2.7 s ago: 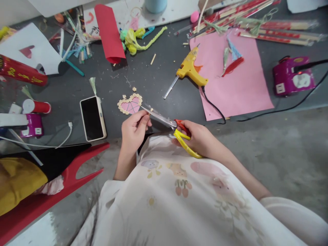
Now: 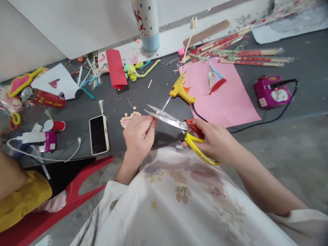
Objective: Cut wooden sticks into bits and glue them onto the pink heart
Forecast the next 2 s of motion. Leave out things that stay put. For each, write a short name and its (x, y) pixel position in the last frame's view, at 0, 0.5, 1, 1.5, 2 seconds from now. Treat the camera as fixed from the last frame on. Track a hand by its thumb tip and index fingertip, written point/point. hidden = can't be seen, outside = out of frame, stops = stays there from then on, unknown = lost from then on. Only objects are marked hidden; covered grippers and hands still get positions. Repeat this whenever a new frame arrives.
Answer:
scissors with yellow and red handles: (183, 127) (184, 128) (184, 129) (180, 132) (178, 134)
left hand: (154, 120)/(156, 129) (158, 124)/(157, 135) (159, 124)/(157, 136) stops
right hand: (182, 142)/(190, 134) (183, 146)/(188, 133) (180, 142)/(194, 137) (184, 148)/(185, 142) (183, 147)/(187, 145)

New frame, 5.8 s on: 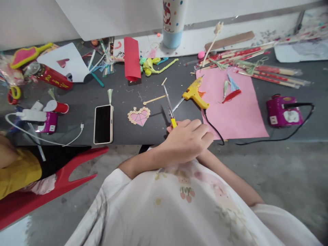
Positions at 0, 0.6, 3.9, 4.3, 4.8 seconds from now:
scissors with yellow and red handles: (172, 115) (182, 130) (183, 135) (183, 111) (189, 116)
long thin wooden stick: (155, 100) (160, 120) (156, 94) (165, 96) (175, 107)
left hand: (205, 139)/(205, 138) (160, 125)/(160, 124) (192, 104)/(193, 104) (164, 100)/(166, 102) (173, 111)/(172, 119)
right hand: (169, 128)/(169, 129) (187, 144)/(186, 137) (173, 120)/(176, 121) (183, 124)/(187, 120) (185, 130)/(193, 120)

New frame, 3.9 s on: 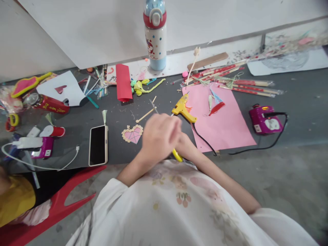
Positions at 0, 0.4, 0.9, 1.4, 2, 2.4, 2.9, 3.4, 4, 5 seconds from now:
scissors with yellow and red handles: (175, 152) (173, 129) (178, 133) (181, 135) (181, 137) (181, 138) (180, 138) (178, 135) (175, 128) (170, 123)
long thin wooden stick: (146, 115) (154, 117) (164, 127) (166, 129) (166, 132) (167, 132) (166, 131) (165, 130) (161, 122) (156, 118)
left hand: (177, 127)/(178, 126) (153, 122)/(155, 123) (162, 131)/(162, 139) (165, 133)/(165, 141) (166, 135)/(166, 143) (165, 136)/(164, 144) (165, 134)/(163, 144) (163, 134)/(162, 142) (159, 123)/(157, 131) (155, 118)/(153, 128)
right hand: (164, 139)/(168, 138) (174, 141)/(178, 137) (176, 147)/(183, 137) (179, 148)/(188, 143) (179, 149)/(186, 143) (179, 151)/(187, 145) (178, 149)/(187, 146) (175, 147)/(183, 142) (170, 136)/(182, 138) (164, 130)/(178, 133)

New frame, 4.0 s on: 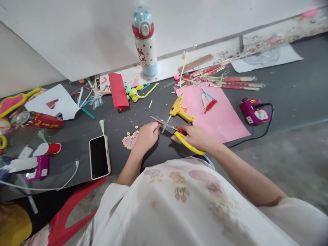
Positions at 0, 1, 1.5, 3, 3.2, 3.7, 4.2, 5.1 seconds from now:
scissors with yellow and red handles: (175, 129) (170, 125) stops
long thin wooden stick: (161, 124) (155, 121) (155, 123) (154, 118) (155, 119) (156, 120) (155, 119) (154, 122)
left hand: (159, 126)/(159, 134) (155, 122)/(154, 131) (156, 123)/(155, 133) (154, 122)/(154, 130) (154, 123)/(154, 130) (155, 124)/(155, 132) (154, 123)/(153, 131) (152, 125)/(153, 132)
right hand: (171, 137)/(183, 138) (165, 132)/(178, 133) (165, 133)/(175, 131) (165, 131)/(176, 131) (165, 131)/(177, 132) (164, 131)/(175, 130) (165, 131)/(178, 132) (166, 138)/(172, 126)

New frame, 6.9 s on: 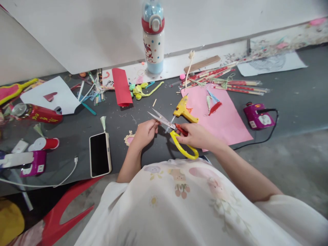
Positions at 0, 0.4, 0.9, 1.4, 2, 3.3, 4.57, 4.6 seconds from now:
left hand: (158, 123)/(157, 132) (159, 125)/(159, 134) (158, 124)/(157, 134) (156, 121)/(156, 126) (155, 124)/(157, 129) (154, 123)/(157, 127) (155, 123)/(158, 124) (155, 123)/(158, 124)

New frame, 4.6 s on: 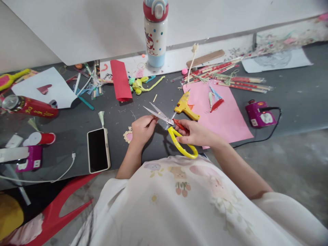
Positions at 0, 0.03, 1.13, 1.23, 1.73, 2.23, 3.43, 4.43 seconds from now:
scissors with yellow and red handles: (171, 122) (171, 122) (170, 122) (170, 122) (172, 121) (171, 124) (182, 122) (176, 132)
long thin wooden stick: (157, 116) (157, 116) (155, 114) (155, 114) (154, 112) hidden (163, 115) (161, 122)
left hand: (155, 119)/(158, 120) (155, 119)/(158, 120) (155, 117)/(157, 119) (155, 117)/(156, 118) (154, 114)/(153, 109) (178, 138)/(177, 136) (157, 130)/(161, 129) (161, 124)/(161, 127)
right hand: (176, 139)/(180, 133) (176, 139)/(180, 133) (175, 135)/(180, 134) (174, 135)/(180, 134) (174, 133)/(179, 132) (171, 135)/(177, 134) (184, 134)/(188, 135) (177, 145)/(181, 141)

